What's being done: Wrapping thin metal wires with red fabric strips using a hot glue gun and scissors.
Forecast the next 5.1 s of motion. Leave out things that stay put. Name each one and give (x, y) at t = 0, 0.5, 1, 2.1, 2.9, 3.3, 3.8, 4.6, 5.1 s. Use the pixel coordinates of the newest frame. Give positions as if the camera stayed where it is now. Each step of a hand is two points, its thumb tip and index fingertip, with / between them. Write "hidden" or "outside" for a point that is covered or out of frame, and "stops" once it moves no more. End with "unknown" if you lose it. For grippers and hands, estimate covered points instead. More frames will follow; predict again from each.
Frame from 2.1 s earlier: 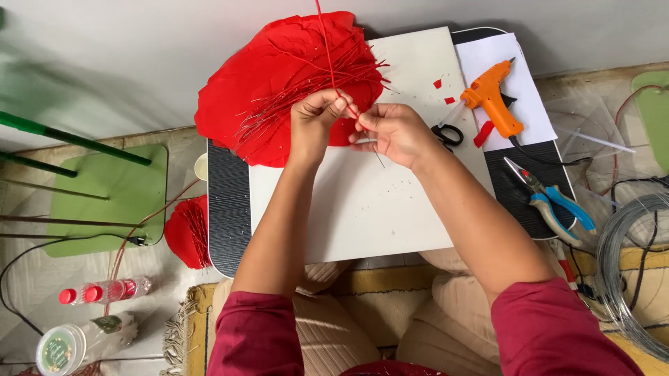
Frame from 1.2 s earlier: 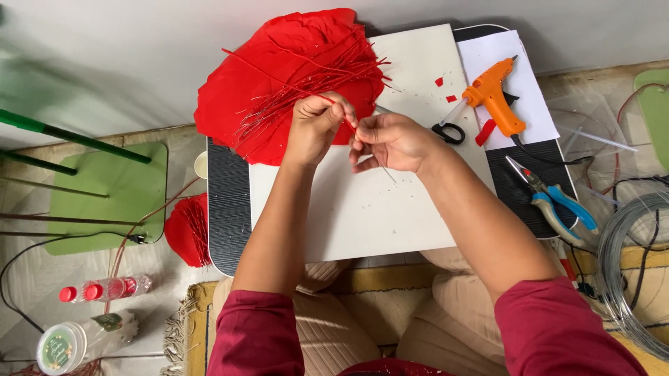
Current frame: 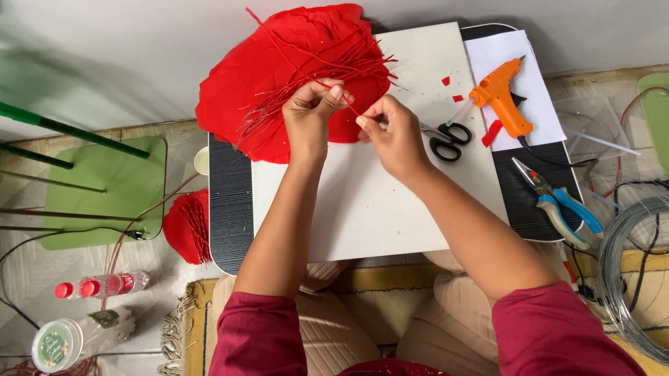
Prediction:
thin wire wrapped in red fabric: (319, 81) (324, 81) (340, 77) (317, 89) (338, 97) (323, 88) (326, 93) (227, 80) (247, 81)
left hand: (338, 86)/(339, 86) (333, 86)/(344, 79) (368, 102)/(367, 107) (304, 78)/(311, 77) (370, 111)/(368, 111) (359, 96)/(363, 100) (361, 95)/(364, 100) (239, 73)/(251, 76) (268, 68)/(277, 76)
right hand: (361, 118)/(366, 121) (358, 124)/(361, 129) (368, 111)/(370, 115) (361, 128)/(369, 132) (372, 112)/(377, 114) (398, 87)/(390, 87) (385, 99)/(384, 102) (404, 39)/(429, 69) unknown

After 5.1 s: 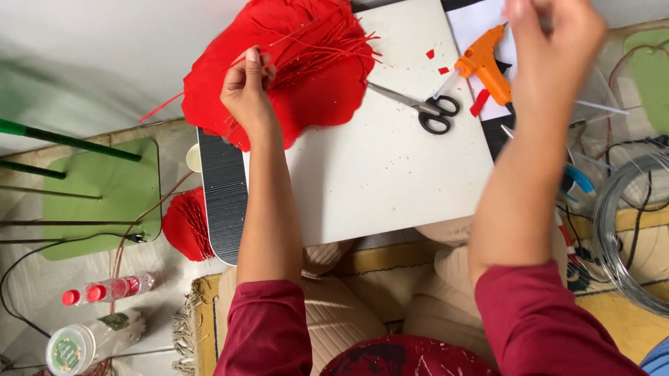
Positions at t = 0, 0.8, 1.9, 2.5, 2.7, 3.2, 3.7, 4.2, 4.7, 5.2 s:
thin wire wrapped in red fabric: (232, 69) (299, 68) (315, 70) (320, 74) (317, 71) (311, 69) (299, 67) (280, 66) (278, 75) (280, 76)
orange hot glue gun: (483, 61) (483, 61) (483, 61) (483, 61) (483, 61) (483, 61) (485, 56) (439, 76) (422, 92) (421, 94)
red fabric strip: (480, 102) (479, 100) (424, 135) stops
left hand: (252, 54)/(262, 62) (325, 68)/(331, 71) (343, 71)/(347, 75) (359, 78)/(361, 81) (357, 76)/(359, 84) (346, 74)/(348, 85) (332, 68)/(334, 82) (314, 62)/(320, 68) (326, 66)/(331, 70) (331, 68)/(335, 69)

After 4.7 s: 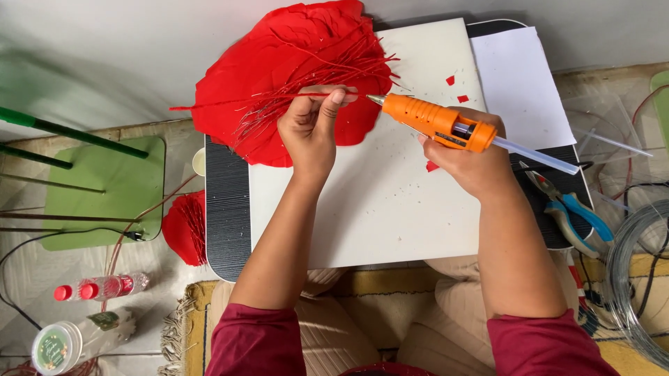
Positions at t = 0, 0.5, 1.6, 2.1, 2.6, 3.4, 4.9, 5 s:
thin wire wrapped in red fabric: (287, 96) (289, 97) (291, 98) (287, 98) (283, 98) (288, 97) (278, 93) (267, 88)
orange hot glue gun: (437, 122) (435, 124) (435, 122) (436, 120) (439, 118) (438, 118) (422, 131) (434, 123)
left hand: (338, 90)/(344, 95) (343, 93)/(348, 94) (344, 93)/(348, 94) (341, 91)/(345, 92) (337, 90)/(342, 91) (339, 91)/(344, 93) (322, 83)/(327, 88) (311, 78)/(315, 84)
right hand: (426, 144)/(433, 140) (429, 138)/(435, 134) (429, 142)/(434, 137) (433, 142)/(438, 135) (437, 141)/(440, 133) (437, 140)/(441, 134) (426, 144)/(437, 134) (438, 140)/(449, 127)

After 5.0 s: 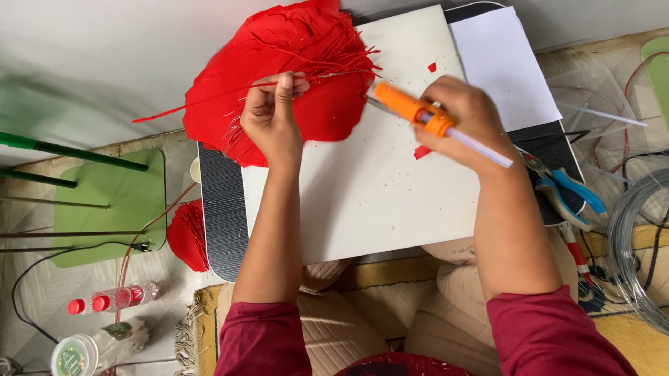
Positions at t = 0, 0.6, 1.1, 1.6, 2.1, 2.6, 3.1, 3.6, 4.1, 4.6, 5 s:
thin wire wrapped in red fabric: (246, 89) (274, 87) (287, 93) (309, 98) (322, 108) (326, 99) (273, 77) (280, 77) (317, 74) (315, 86) (343, 105)
orange hot glue gun: (412, 109) (482, 82) (492, 88) stops
red fabric strip: (422, 151) (422, 151) (422, 151) (422, 151) (422, 151) (422, 151) (426, 151) (413, 137) (397, 120) (436, 109) (436, 97)
left hand: (287, 76)/(292, 81) (299, 83)/(305, 87) (326, 90)/(329, 101) (348, 99)/(351, 109) (354, 106)/(366, 108) (355, 103)/(355, 120) (309, 81)/(316, 93) (315, 84)/(320, 94) (344, 92)/(351, 97) (350, 95)/(349, 105) (360, 101)/(351, 98)
right hand: (419, 125)/(428, 112) (473, 110)/(507, 84) (386, 97)/(398, 97) (376, 104)/(391, 101) (379, 108)/(389, 96) (419, 88)/(413, 62) (419, 144)/(418, 136) (401, 129)/(406, 125) (396, 119)/(398, 113) (431, 87)/(413, 93) (421, 95)/(430, 79)

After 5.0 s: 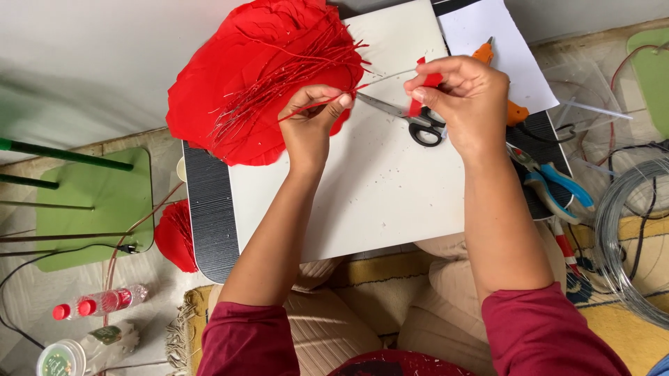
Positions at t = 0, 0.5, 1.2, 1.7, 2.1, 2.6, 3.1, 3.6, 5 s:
thin wire wrapped in red fabric: (329, 100) (348, 120) (339, 125) (333, 130) (329, 131) (324, 128) (320, 126) (323, 130) (280, 91)
orange hot glue gun: (486, 61) (486, 61) (486, 61) (486, 61) (486, 61) (486, 61) (486, 61) (486, 61) (474, 77)
red fabric strip: (423, 92) (401, 105) (396, 111) (393, 118) (394, 120) (397, 103) (392, 112) (408, 117) hidden
left hand: (346, 96)/(337, 94) (373, 112)/(360, 116) (372, 118)/(360, 122) (374, 124)/(361, 127) (381, 132)/(359, 131) (376, 128)/(354, 128) (372, 135)/(359, 125) (378, 142)/(369, 129) (312, 84)/(313, 84)
right hand: (408, 90)/(416, 73) (397, 90)/(414, 94) (393, 100)/(411, 105) (388, 106)/(403, 110) (387, 106)/(400, 115) (383, 108)/(392, 101) (385, 119)/(384, 118) (384, 136)/(390, 130) (473, 105)/(504, 75)

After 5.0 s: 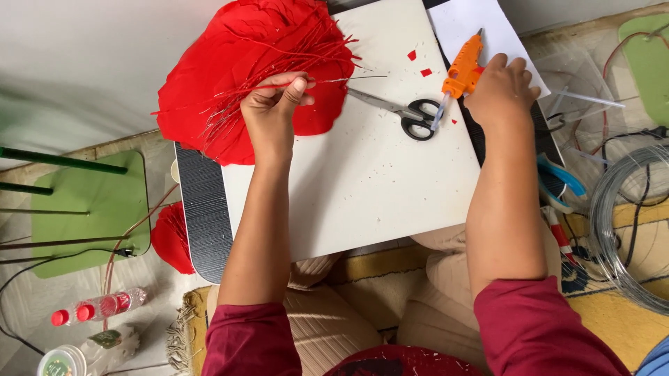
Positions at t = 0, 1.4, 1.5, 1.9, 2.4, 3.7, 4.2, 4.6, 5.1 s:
thin wire wrapped in red fabric: (270, 87) (273, 101) (272, 100) (275, 98) stops
orange hot glue gun: (465, 68) (421, 67) (431, 55) (465, 28) (455, 39) (406, 75) stops
red fabric strip: hidden hidden (426, 103) (453, 80) (451, 94) hidden hidden hidden hidden
left hand: (303, 79)/(303, 79) (314, 78)/(304, 77) (312, 78)/(305, 79) (314, 81)/(310, 82) (314, 80)/(310, 83) (320, 78)/(310, 82) stops
right hand: (466, 97)/(496, 65) (424, 88)/(404, 89) (441, 93)/(411, 81) (468, 88)/(442, 40) (456, 89)/(434, 56) (397, 101)/(395, 89) (398, 100)/(396, 86) stops

